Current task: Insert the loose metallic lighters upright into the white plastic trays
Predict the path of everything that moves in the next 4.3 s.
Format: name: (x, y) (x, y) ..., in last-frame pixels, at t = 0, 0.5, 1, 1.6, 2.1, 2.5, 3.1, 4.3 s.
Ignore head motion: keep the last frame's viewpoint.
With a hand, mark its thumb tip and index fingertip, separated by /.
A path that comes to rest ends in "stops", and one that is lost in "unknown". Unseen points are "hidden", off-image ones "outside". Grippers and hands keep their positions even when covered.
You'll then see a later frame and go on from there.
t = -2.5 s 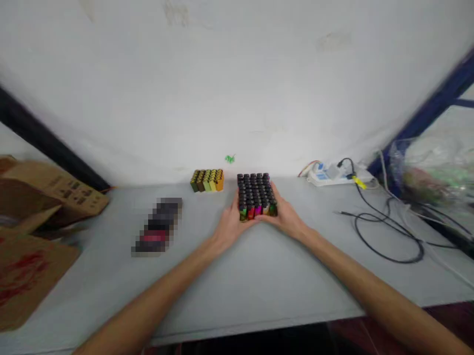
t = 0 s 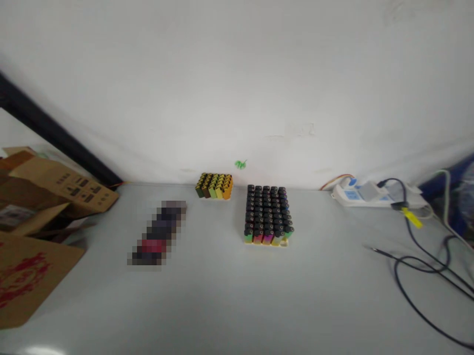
white plastic lighter tray: (267, 236) (267, 236) (267, 236) (267, 236) (265, 234) (264, 234) (261, 251) (263, 250)
black cable: (433, 286) (433, 286) (433, 286) (433, 286) (433, 286) (433, 286) (433, 286) outside

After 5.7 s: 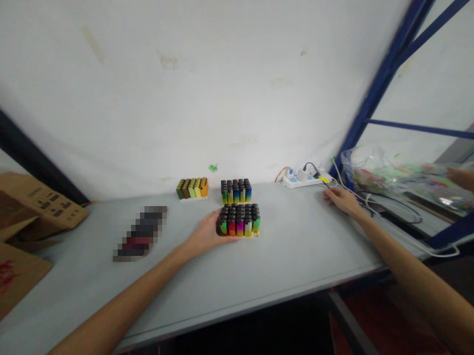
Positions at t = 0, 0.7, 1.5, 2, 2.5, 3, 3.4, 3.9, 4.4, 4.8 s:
white plastic lighter tray: (241, 228) (256, 226) (272, 222) (273, 219) (271, 219) (271, 218) (271, 219) (269, 220) (271, 219) (255, 221)
black cable: (381, 204) (357, 207) stops
left hand: (238, 238)/(230, 211) (253, 229)/(248, 220) (264, 201)/(262, 196) (284, 235)/(270, 196) (283, 235)/(270, 199) (283, 235)/(270, 198) (283, 236)/(269, 197) (276, 234)/(268, 199) (280, 235)/(269, 199) (266, 237)/(256, 203)
right hand: (324, 190)/(324, 196) (246, 213)/(240, 196) (269, 197)/(264, 187) (270, 200)/(267, 203) (285, 194)/(279, 201) (279, 195)/(274, 202) (268, 209)/(262, 205) (278, 202)/(272, 202) (267, 213)/(263, 209) (273, 208)/(271, 209)

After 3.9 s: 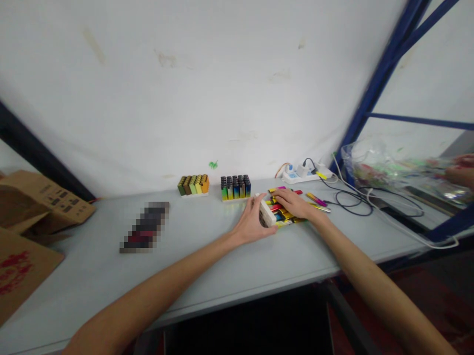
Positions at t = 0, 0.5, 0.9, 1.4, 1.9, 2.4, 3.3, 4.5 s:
white plastic lighter tray: (267, 214) (268, 213) (254, 215) (219, 224) (203, 202) stops
white plastic lighter tray: (236, 198) (236, 198) (236, 198) (236, 198) (234, 199) (232, 221) (249, 212) (245, 210)
left hand: (275, 228)/(267, 194) (279, 229)/(268, 194) (264, 231)/(255, 199) (224, 238)/(219, 223) (199, 213)/(201, 207) (211, 211)/(211, 200) (263, 227)/(252, 193) (260, 226)/(243, 189)
right hand: (277, 198)/(271, 197) (267, 209)/(262, 204) (272, 203)/(271, 205) (267, 192)/(264, 193) (223, 196)/(223, 177) (224, 215)/(230, 199) (250, 193)/(255, 191) (266, 192)/(260, 195)

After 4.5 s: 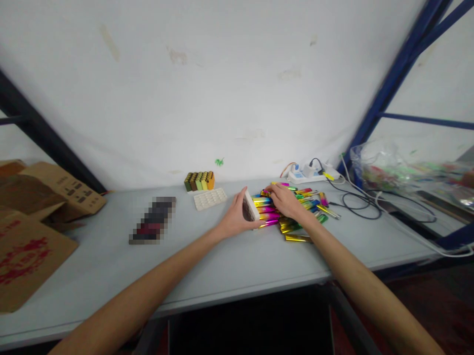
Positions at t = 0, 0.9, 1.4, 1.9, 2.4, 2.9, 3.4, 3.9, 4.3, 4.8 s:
white plastic lighter tray: (250, 207) (249, 209) (249, 209) (249, 208) (251, 209) (250, 210) (244, 209) (237, 208) (230, 205) (216, 222)
left hand: (264, 224)/(248, 186) (260, 223)/(253, 194) (262, 223)/(253, 192) (261, 224)/(253, 192) (264, 225)/(256, 193) (263, 227)/(255, 194) (255, 224)/(251, 194) (246, 223)/(243, 196) (243, 217)/(230, 198) (216, 237)/(218, 227)
right hand: (271, 191)/(265, 193) (263, 196)/(258, 195) (265, 197)/(259, 197) (255, 204)/(252, 203) (252, 203)/(248, 203) (254, 204)/(249, 205) (254, 203)/(251, 207) (251, 208)/(248, 206) (252, 204)/(251, 205) (253, 203)/(252, 205)

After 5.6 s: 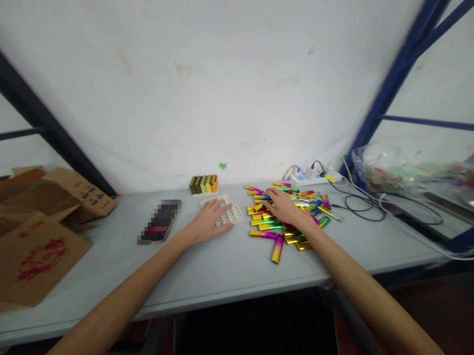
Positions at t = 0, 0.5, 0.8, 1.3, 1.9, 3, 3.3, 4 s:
white plastic lighter tray: (216, 200) (216, 200) (216, 200) (205, 200) (207, 201) (204, 199) (206, 207) (211, 198)
white plastic lighter tray: (228, 216) (226, 216) (224, 219) (217, 217) (218, 218) (218, 218) (218, 218) hidden
gold and magenta metallic lighter: (253, 189) (253, 189) (252, 188) (252, 185) (265, 186) stops
left hand: (231, 224)/(231, 206) (230, 224)/(231, 213) (227, 231)/(228, 214) (222, 226)/(220, 207) (206, 206)/(208, 203) (207, 199)/(203, 193) (219, 213)/(214, 208) (210, 208)/(210, 198)
right hand: (264, 201)/(263, 195) (260, 196)/(259, 193) (251, 188)/(253, 188) (252, 184)/(251, 184) (264, 187)/(263, 185) (261, 190)/(260, 188) stops

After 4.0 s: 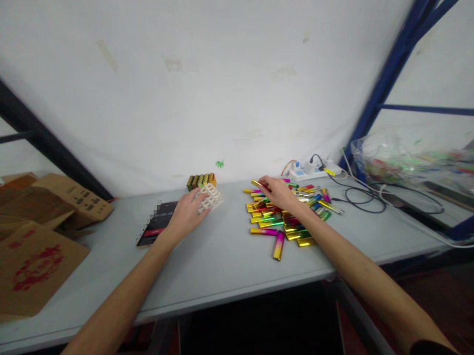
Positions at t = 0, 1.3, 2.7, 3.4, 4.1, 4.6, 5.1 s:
white plastic lighter tray: (209, 197) (204, 206) stops
white plastic lighter tray: hidden (231, 225) (243, 219) stops
gold and magenta metallic lighter: (261, 185) (269, 238) hidden hidden hidden hidden hidden
red metallic lighter: hidden hidden (257, 189) (264, 184) (256, 180) (256, 190) (254, 198)
left hand: (209, 208)/(209, 197) (235, 236)/(235, 222) (247, 228)/(247, 213) (300, 265)/(313, 260) (289, 246)/(295, 234) (240, 228)/(239, 235) (233, 220)/(226, 223)
right hand: (259, 187)/(259, 185) (266, 243)/(268, 252) (246, 190)/(246, 189) (251, 183)/(254, 185) (247, 180)/(250, 186) (242, 186)/(254, 199) (245, 196)/(254, 206)

